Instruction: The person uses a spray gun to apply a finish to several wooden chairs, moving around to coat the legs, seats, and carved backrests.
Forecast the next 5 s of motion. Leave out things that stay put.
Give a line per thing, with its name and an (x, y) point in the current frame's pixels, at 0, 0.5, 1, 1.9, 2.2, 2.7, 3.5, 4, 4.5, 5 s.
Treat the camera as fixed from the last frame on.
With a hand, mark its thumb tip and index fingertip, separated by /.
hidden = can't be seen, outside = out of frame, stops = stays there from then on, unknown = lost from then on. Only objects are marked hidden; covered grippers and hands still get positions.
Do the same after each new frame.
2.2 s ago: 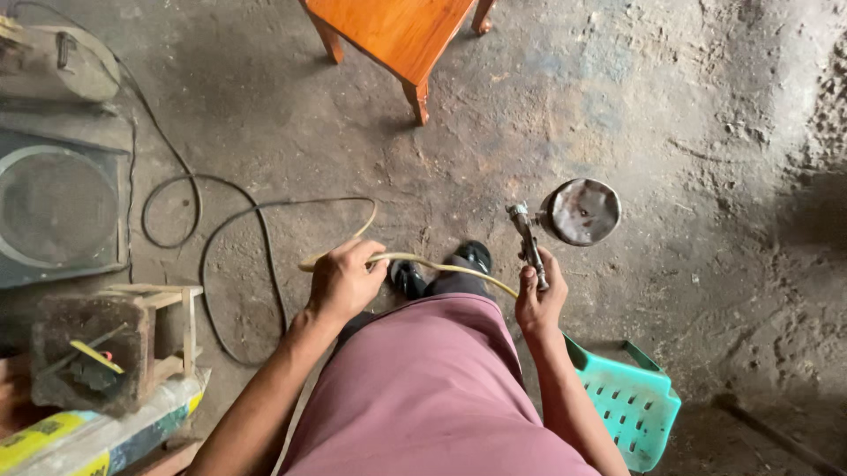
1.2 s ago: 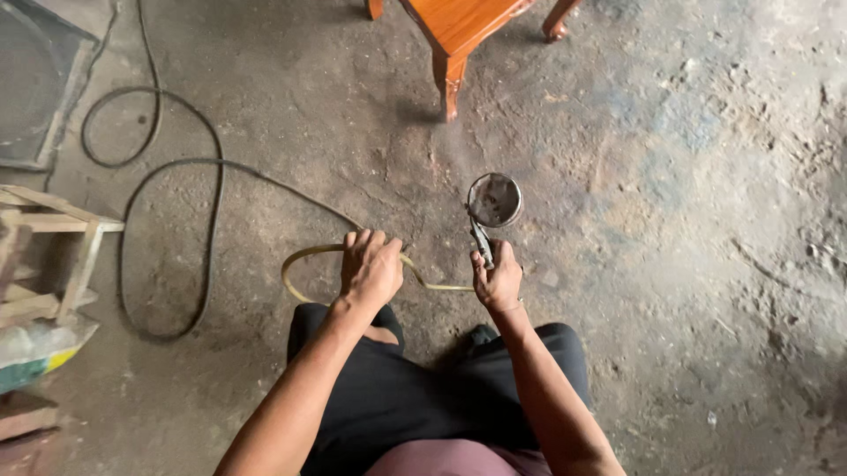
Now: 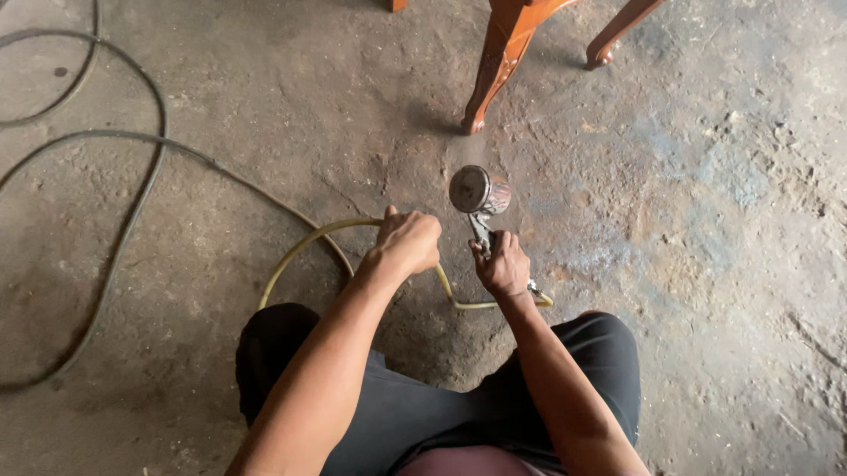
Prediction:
metal spray gun with cup: (479, 209) (509, 202) (545, 128) (578, 147) (548, 151) (570, 117) (263, 79) outside hidden outside
yellow and black air hose: (311, 237) (326, 209) (338, 219) (335, 207) (303, 199) (314, 199) (293, 347) (240, 402) (164, 164) (164, 164)
left hand: (427, 251)/(420, 256) (428, 220)/(427, 224) (442, 205)/(435, 205) (430, 193)/(425, 194) (414, 201)/(416, 191) (420, 190)/(423, 183) (278, 231)/(300, 218) outside unknown
right hand: (473, 244)/(495, 236) (492, 238)/(508, 230) (521, 163)/(543, 166) (548, 187)/(558, 178) (520, 204)/(520, 182) (539, 180)/(528, 160) (157, 53)/(195, 119) unknown

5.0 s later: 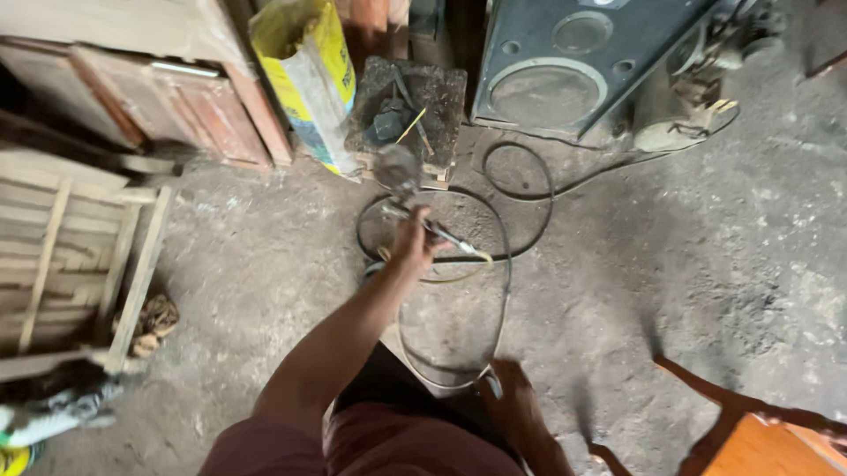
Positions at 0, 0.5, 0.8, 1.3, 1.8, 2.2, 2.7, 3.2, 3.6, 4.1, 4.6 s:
metal spray gun with cup: (408, 198) (382, 145) (387, 160) (413, 169) (413, 169) (413, 169) (413, 169) (413, 169) (413, 169) hidden hidden
glossy orange carved chair: (781, 450) (781, 450) (781, 450) (781, 450) (781, 450) (781, 450) (781, 450) (781, 450) outside outside outside
left hand: (429, 209)/(429, 214) (393, 140)/(401, 150) (403, 150)/(413, 166) (447, 152)/(439, 162) (544, 327)/(550, 345) (619, 448)/(608, 445) outside outside outside outside outside
right hand: (478, 379)/(490, 358) (445, 283)/(452, 267) (444, 267)/(450, 254) (477, 257)/(498, 239) (564, 367)/(578, 366) outside outside outside outside outside outside

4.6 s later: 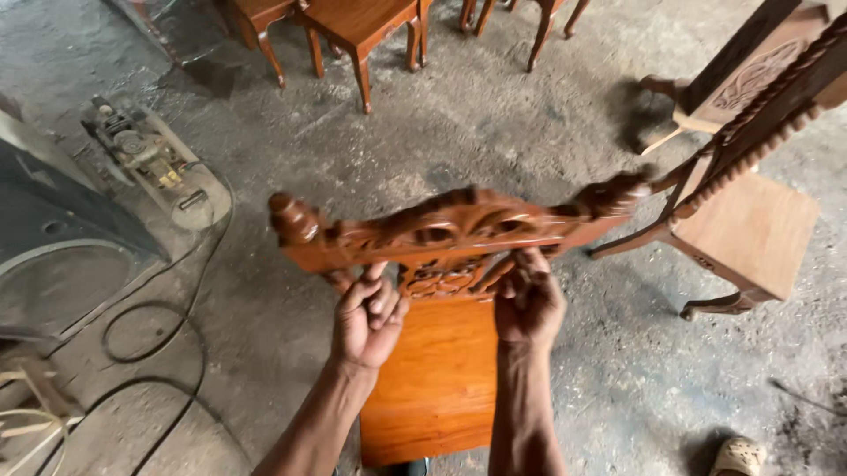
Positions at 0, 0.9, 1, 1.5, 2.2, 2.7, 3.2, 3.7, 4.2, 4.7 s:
glossy orange carved chair: (434, 331) (476, 88) (478, 64) (494, 30) (459, 5) outside outside (482, 4) stops
left hand: (374, 282)/(378, 266) outside outside outside outside outside outside (429, 48)/(431, 54) (417, 96)/(426, 102) (414, 89)/(422, 107)
right hand: (536, 269)/(524, 240) outside outside outside outside outside outside (501, 8)/(492, 14) (518, 57)/(512, 63) (521, 56)/(514, 61)

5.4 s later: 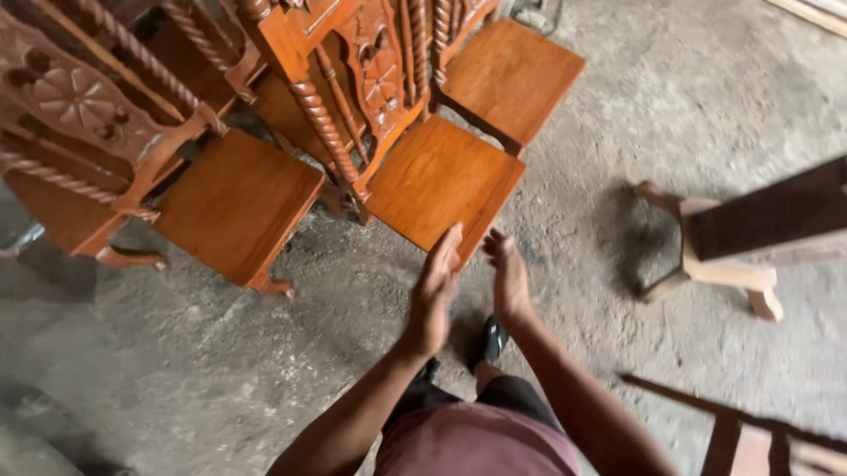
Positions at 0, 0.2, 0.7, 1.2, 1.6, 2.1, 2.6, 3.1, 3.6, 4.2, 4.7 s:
unvarnished carved wooden chair: (761, 443) (761, 443) (761, 443) (761, 443) outside outside outside outside outside outside outside
left hand: (445, 275)/(456, 236) (494, 270)/(496, 227) outside outside outside outside outside outside outside outside outside
right hand: (461, 272)/(471, 241) (484, 284)/(489, 255) outside outside outside outside outside outside outside outside outside

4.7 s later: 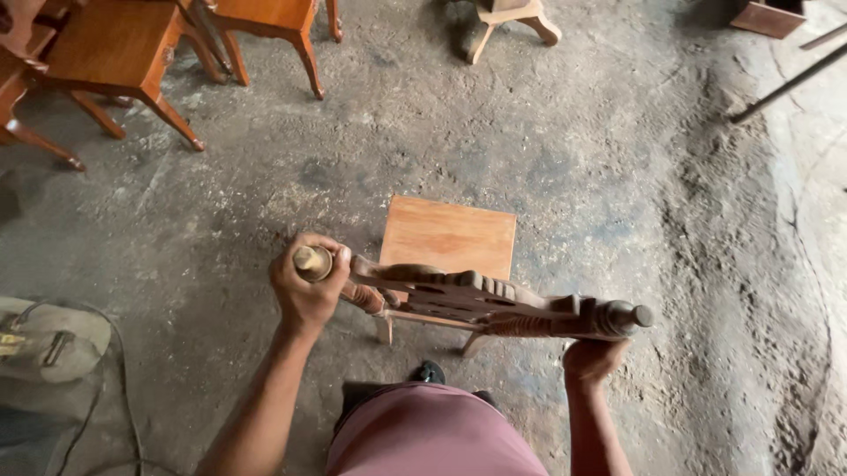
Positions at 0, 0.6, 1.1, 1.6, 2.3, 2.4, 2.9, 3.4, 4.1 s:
unvarnished carved wooden chair: (446, 280) (460, 273) (473, 283) (459, 251) stops
left hand: (344, 250)/(335, 251) (355, 308)/(324, 276) (408, 346)/(406, 343) outside/(446, 474) outside outside outside outside outside
right hand: (628, 320)/(603, 304) (462, 269)/(493, 263) (492, 268)/(505, 262) outside outside outside outside outside outside

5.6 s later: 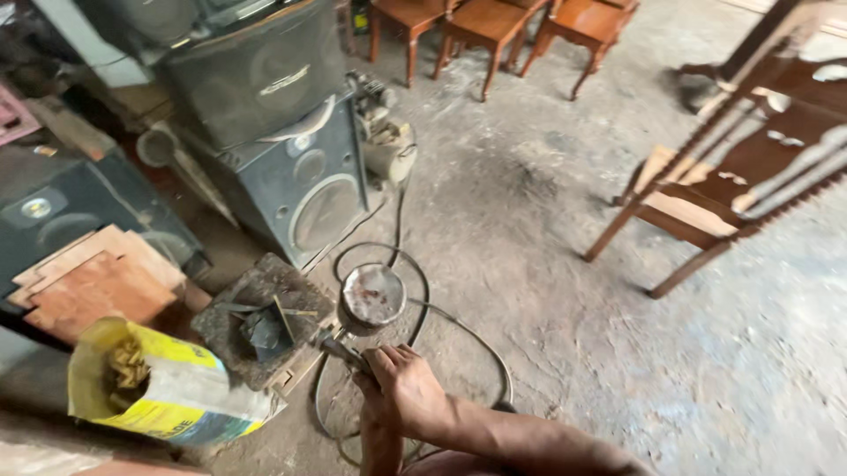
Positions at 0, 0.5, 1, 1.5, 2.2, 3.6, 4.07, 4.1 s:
metal spray gun with cup: (355, 324) (446, 380) (530, 388) (528, 414) (513, 413) (497, 394) (531, 331) (532, 331)
left hand: (396, 390)/(390, 378) (462, 453)/(453, 473) outside outside outside outside outside/(503, 454) (494, 474)/(505, 454)
right hand: (354, 382)/(370, 371) outside/(497, 460) outside/(508, 455) outside/(479, 462) outside/(457, 460) outside/(452, 459) (497, 426)/(492, 395) (499, 427)/(493, 394)

